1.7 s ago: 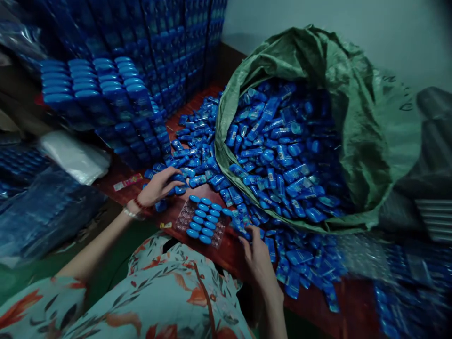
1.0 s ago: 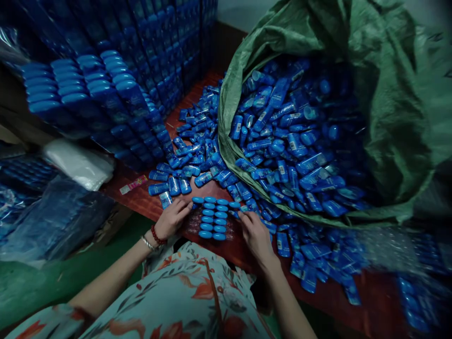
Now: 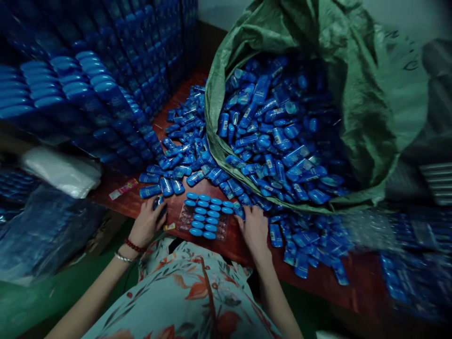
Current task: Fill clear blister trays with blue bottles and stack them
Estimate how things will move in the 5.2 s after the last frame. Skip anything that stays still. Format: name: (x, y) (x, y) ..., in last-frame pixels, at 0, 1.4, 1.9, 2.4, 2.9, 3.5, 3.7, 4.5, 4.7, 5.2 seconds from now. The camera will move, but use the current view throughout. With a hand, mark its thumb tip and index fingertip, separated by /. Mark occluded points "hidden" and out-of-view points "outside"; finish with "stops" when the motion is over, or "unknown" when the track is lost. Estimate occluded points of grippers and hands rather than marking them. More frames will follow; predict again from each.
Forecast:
small blue bottle: (158, 201) (192, 199) stops
small blue bottle: (239, 212) (227, 210) stops
small blue bottle: hidden (177, 185) (180, 186) (182, 194) (182, 193) (183, 210) (191, 208) (189, 203) stops
small blue bottle: hidden hidden (241, 199) (236, 225) (226, 223) (225, 223) (226, 220) (224, 223) stops
small blue bottle: hidden (165, 186) (165, 186) (165, 186) (165, 186) (165, 186) (165, 186) (165, 186) (164, 188) (168, 212)
small blue bottle: hidden hidden hidden hidden (257, 230) (257, 230) (257, 230) (253, 229) (249, 229) (237, 235)
left hand: (167, 213)/(168, 203) (189, 214)/(199, 207) (184, 189)/(178, 178) (176, 200)/(178, 190) (178, 198)/(180, 191) (179, 221)/(190, 211) (184, 221)/(195, 214) (175, 210)/(183, 202) (170, 192)/(165, 182) (165, 219)/(169, 208)
right hand: (237, 211)/(241, 207) (227, 221)/(219, 212) (240, 203)/(243, 190) (240, 230)/(238, 224) (232, 228)/(224, 219) (229, 229)/(221, 224) (228, 227)/(220, 224) (253, 233)/(252, 224) (250, 231)/(257, 223) (241, 242)/(240, 232)

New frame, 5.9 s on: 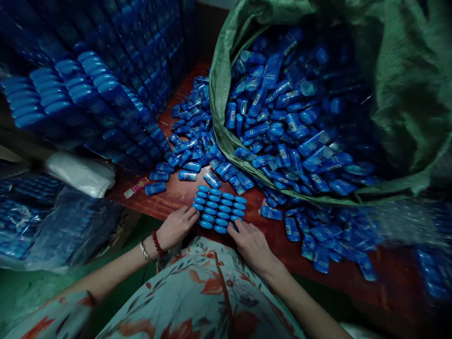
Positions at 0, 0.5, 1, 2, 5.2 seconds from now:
clear blister tray: (217, 212) (217, 210) (218, 210) (217, 210) (78, 4)
small blue bottle: (187, 175) (187, 175) (184, 180) (194, 219) hidden
small blue bottle: (213, 180) (213, 180) (208, 175) (248, 241) hidden
bunch of loose blue bottles: hidden hidden hidden (193, 151) (181, 152)
left hand: (192, 220)/(199, 218) (185, 196)/(187, 188) (181, 181)/(183, 179) (187, 224)/(196, 223) (111, 187)/(115, 180)
right hand: (236, 231)/(227, 227) (233, 207)/(229, 203) (205, 179)/(208, 174) (257, 253)/(253, 238) (171, 115)/(167, 115)

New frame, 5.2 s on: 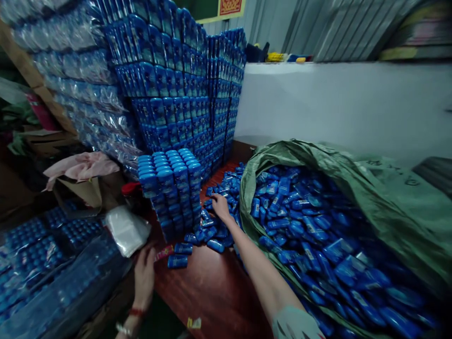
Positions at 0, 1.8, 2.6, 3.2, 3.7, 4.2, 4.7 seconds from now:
stack of filled bottle trays: (173, 196) (182, 189) (199, 175) stops
bunch of loose blue bottles: (210, 226) (217, 264) (221, 277) (228, 295) (253, 303) stops
right hand: (211, 196)/(207, 195) (207, 218)/(205, 207) (208, 239)/(205, 231) (240, 336)/(235, 306) outside/(272, 321) outside/(281, 329) outside

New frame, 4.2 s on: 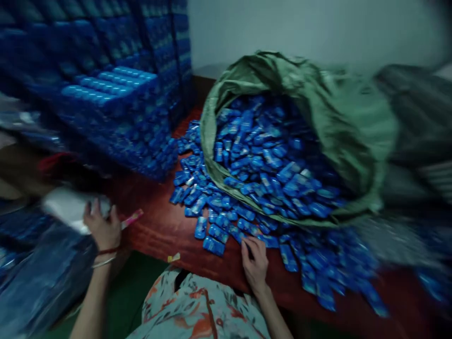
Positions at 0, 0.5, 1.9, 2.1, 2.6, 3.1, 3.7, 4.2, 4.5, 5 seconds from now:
clear blister tray: hidden (401, 239) hidden (251, 269) (224, 261) (201, 250) stops
bunch of loose blue bottles: (219, 231) (219, 231) (219, 231) (225, 228) (222, 216) (220, 212) (220, 212) hidden hidden hidden
small blue bottle: hidden hidden hidden hidden hidden (198, 216) (187, 215) (189, 229) (190, 233) (196, 230)
small blue bottle: hidden hidden hidden hidden hidden (239, 234) (222, 222) (211, 236) (209, 235) (209, 232)
left hand: (122, 206)/(106, 199) (200, 238)/(205, 224) (201, 238)/(197, 217) (222, 251)/(223, 224) (211, 213)/(214, 200) (200, 223)/(193, 210) (188, 219)/(189, 210) (188, 234)/(193, 224) (184, 240)/(192, 227) (191, 237)/(198, 238)
right hand: (245, 245)/(242, 240) (432, 282)/(435, 280) unknown

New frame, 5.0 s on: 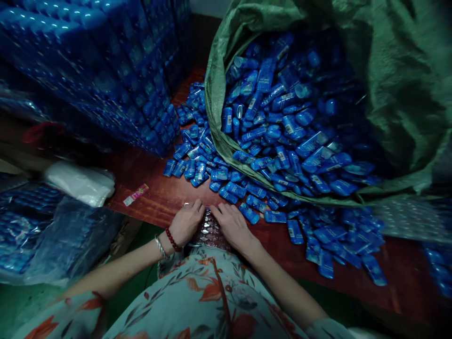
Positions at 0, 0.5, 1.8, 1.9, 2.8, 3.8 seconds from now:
small blue bottle: hidden hidden (179, 217) (188, 213) (200, 207) (200, 210)
small blue bottle: hidden hidden (224, 215) (219, 219) (213, 211) (213, 211)
small blue bottle: hidden hidden hidden hidden (231, 202) (214, 221)
left hand: (197, 213)/(203, 214) (203, 205)/(210, 191) (180, 217)/(183, 210) (187, 217)/(193, 207) (194, 207)/(199, 197) (187, 222)/(192, 214)
right hand: (221, 215)/(211, 207) (220, 207)/(215, 197) (231, 212)/(232, 203) (230, 223)/(228, 215) (235, 203)/(231, 193) (222, 226)/(213, 217)

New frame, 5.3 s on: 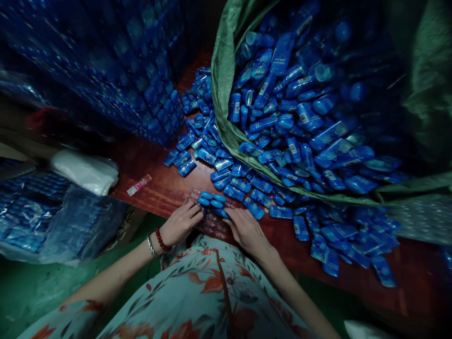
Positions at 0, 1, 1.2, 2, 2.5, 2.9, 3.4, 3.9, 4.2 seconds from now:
small blue bottle: (187, 168) (187, 168) (185, 168) (195, 215) (203, 216) stops
small blue bottle: hidden (229, 191) (227, 189) (216, 218) stops
small blue bottle: hidden hidden hidden hidden hidden (222, 164) (218, 163) (183, 228) (193, 225)
small blue bottle: hidden hidden hidden (222, 181) (222, 181) (222, 181) (220, 179) (225, 227) (216, 226)
left hand: (199, 216)/(204, 215) (184, 182)/(182, 174) (189, 169)/(181, 166) (187, 222)/(196, 210) (201, 228)/(209, 223) (198, 210)/(205, 203) (210, 172)/(216, 167) (175, 228)/(178, 221) (187, 234)/(195, 222)
right hand: (227, 218)/(222, 208) (234, 199)/(230, 191) (232, 193)/(228, 185) (223, 228)/(215, 217) (215, 223)/(208, 216) (233, 216)/(224, 205) (224, 180)/(219, 176) (233, 232)/(230, 224) (227, 233)/(217, 227)

